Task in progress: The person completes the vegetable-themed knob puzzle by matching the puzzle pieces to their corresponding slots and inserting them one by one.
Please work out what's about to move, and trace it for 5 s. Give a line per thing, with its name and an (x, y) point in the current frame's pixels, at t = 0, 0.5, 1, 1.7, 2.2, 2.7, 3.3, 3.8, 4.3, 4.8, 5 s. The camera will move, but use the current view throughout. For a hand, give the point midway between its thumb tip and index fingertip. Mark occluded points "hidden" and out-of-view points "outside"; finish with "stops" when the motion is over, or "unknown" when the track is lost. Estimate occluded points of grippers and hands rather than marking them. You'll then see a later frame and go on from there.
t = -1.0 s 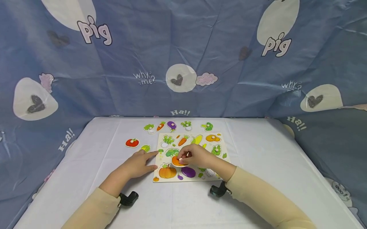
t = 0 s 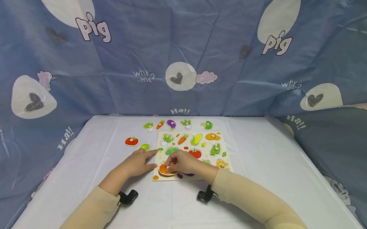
right hand: (163, 170) (162, 171) (162, 171) (163, 169) (173, 158) (187, 147) (200, 134) (203, 125) stops

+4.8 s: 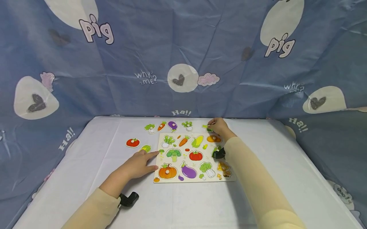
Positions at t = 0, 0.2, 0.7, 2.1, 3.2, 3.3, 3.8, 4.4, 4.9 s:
green broccoli puzzle piece: (209, 128) (208, 127) (207, 128) (191, 140) (177, 153) (176, 154) stops
right hand: (204, 126) (204, 126) (203, 127) (185, 138) (174, 152) (173, 153) (170, 155) stops

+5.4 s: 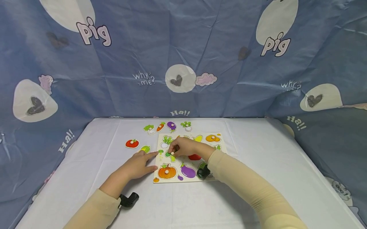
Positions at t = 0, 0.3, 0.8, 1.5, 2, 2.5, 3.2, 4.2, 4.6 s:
right hand: (168, 156) (168, 154) (176, 147) (183, 134) (185, 128) (183, 125) (182, 127) (184, 126) (180, 129)

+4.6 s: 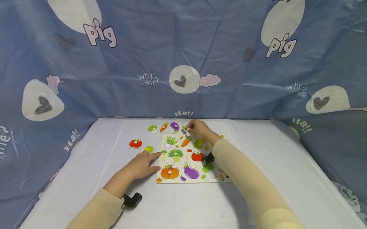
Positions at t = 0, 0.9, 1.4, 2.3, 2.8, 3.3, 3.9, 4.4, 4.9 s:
white radish puzzle piece: (187, 132) (173, 141) (171, 142) stops
right hand: (184, 130) (170, 141) (167, 142) (165, 143) (165, 143) (169, 140) (184, 139) (203, 141) (216, 148)

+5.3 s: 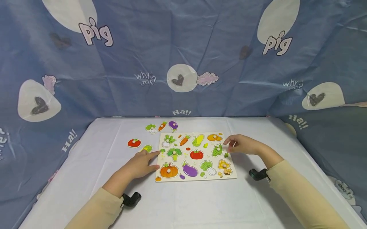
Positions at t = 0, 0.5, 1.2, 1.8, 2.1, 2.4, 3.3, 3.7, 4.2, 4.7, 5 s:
yellow-green corn puzzle piece: (147, 149) (147, 149) (147, 149) (147, 149) (147, 149) (147, 149) (146, 150) (147, 150) (150, 150) (154, 151) (157, 153)
left hand: (156, 160) (156, 160) (156, 160) (153, 160) (149, 156) (144, 153) (141, 151) (141, 152) (142, 152) (146, 152) (149, 154)

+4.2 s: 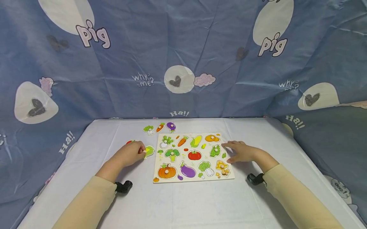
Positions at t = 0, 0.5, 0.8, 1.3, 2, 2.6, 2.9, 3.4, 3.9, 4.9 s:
yellow-green corn puzzle piece: (148, 151) (151, 152) (155, 154) (157, 157) (157, 156) (166, 148) (173, 145) (187, 141) (192, 142) (197, 141)
left hand: (140, 153) (144, 153) (147, 155) (151, 155) (150, 154) (161, 147) (167, 145) (182, 141) (187, 143) (192, 142)

